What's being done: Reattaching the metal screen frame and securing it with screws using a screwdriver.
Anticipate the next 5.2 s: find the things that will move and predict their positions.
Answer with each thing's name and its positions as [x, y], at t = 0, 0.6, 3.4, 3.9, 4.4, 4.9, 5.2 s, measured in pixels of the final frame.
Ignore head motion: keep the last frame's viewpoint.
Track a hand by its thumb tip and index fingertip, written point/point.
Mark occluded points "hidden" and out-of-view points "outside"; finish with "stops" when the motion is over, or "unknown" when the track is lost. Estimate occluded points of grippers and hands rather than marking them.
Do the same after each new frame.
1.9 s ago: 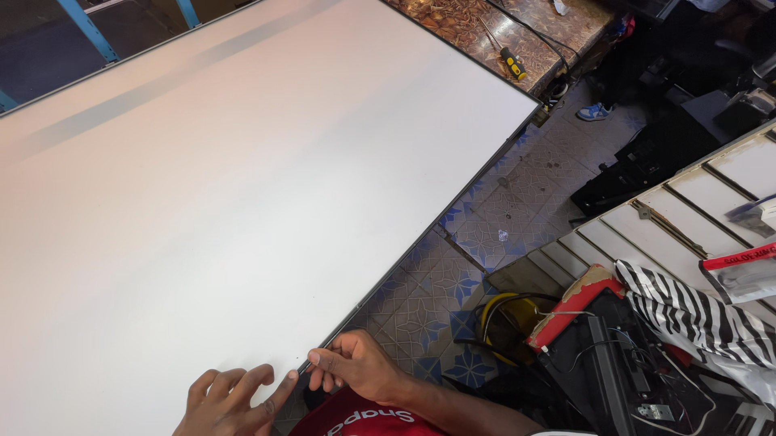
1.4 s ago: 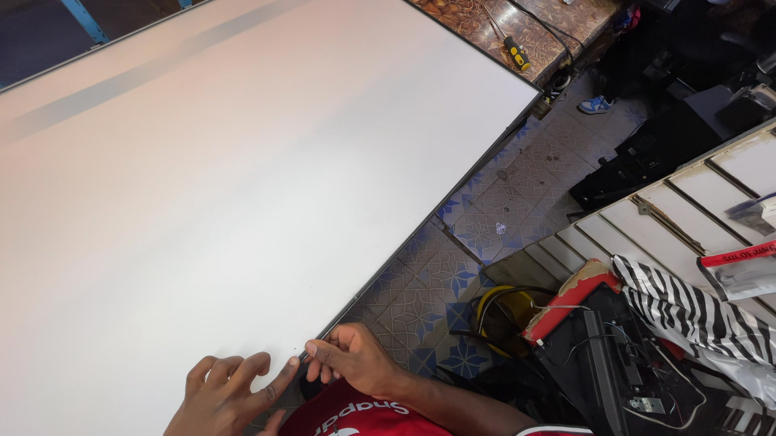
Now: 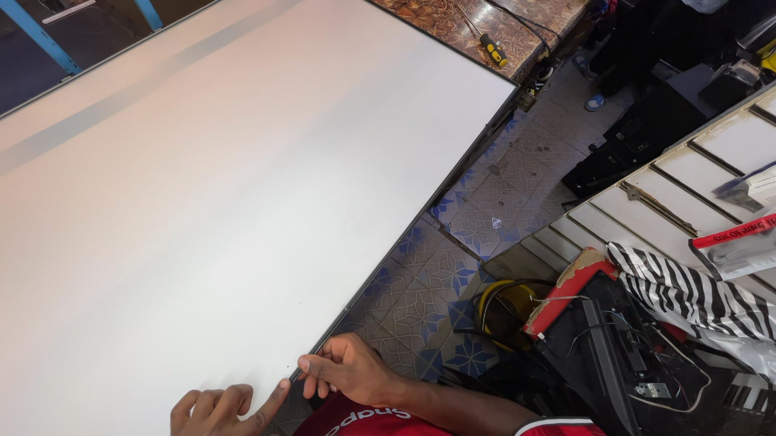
small thin metal blade: [296, 373] [297, 374] [303, 376] [302, 378] [314, 379] [308, 386] [286, 393]
left hand: [289, 433]/[285, 380] [261, 391]/[235, 430] [320, 419]/[323, 399] [285, 411]/[311, 395] [280, 412]/[314, 388] [299, 416]/outside [283, 421]/outside
right hand: [299, 365]/[305, 392] [299, 367]/[307, 393] [302, 368]/[313, 399] [303, 369]/[312, 398] [321, 388]/[329, 402] [321, 389]/[309, 381] [304, 387]/[292, 387]

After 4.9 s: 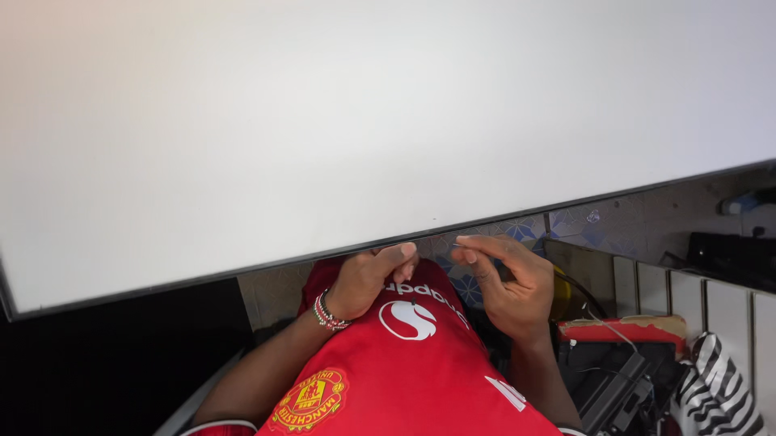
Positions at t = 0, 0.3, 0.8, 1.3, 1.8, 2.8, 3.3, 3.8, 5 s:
small thin metal blade: [457, 246] [436, 234] [438, 235] [435, 234] [434, 237] [439, 233] [468, 242] hidden [485, 240]
left hand: [413, 253]/[412, 284] [401, 247]/[410, 285] [405, 248]/[412, 280] [403, 247]/[409, 285] [403, 248]/[408, 286] [402, 251]/[404, 292] [427, 241]/[416, 244] [426, 230]/[420, 248] [428, 304]/[448, 276]
right hand: [467, 259]/[462, 242] [456, 244]/[448, 235] [451, 245]/[444, 241] [446, 244]/[439, 240] [449, 248]/[438, 240] [451, 249]/[445, 238] [474, 254]/[475, 249] [455, 249]/[455, 244] [488, 253]/[496, 247]

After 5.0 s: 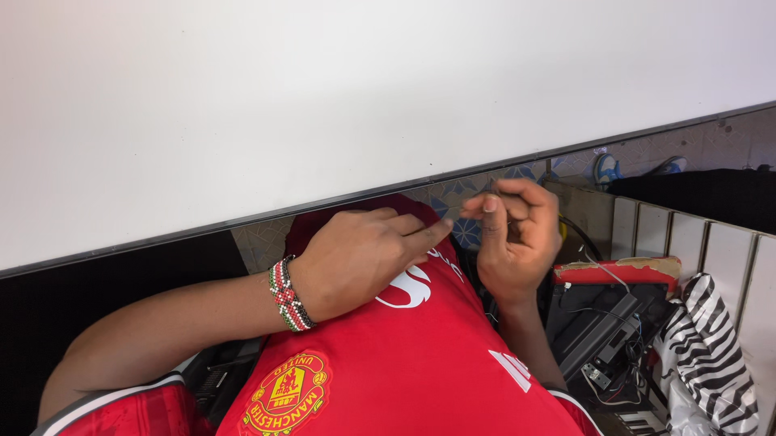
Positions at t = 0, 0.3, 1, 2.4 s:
small thin metal blade: [491, 189] [439, 183] [433, 182] [431, 183]
left hand: [426, 265]/[447, 232] [414, 211]/[427, 212] [397, 187]/[413, 189] [400, 189]/[411, 191]
right hand: [494, 204]/[504, 196] [459, 193]/[452, 192] [459, 200]/[443, 192] [451, 208]/[437, 192]

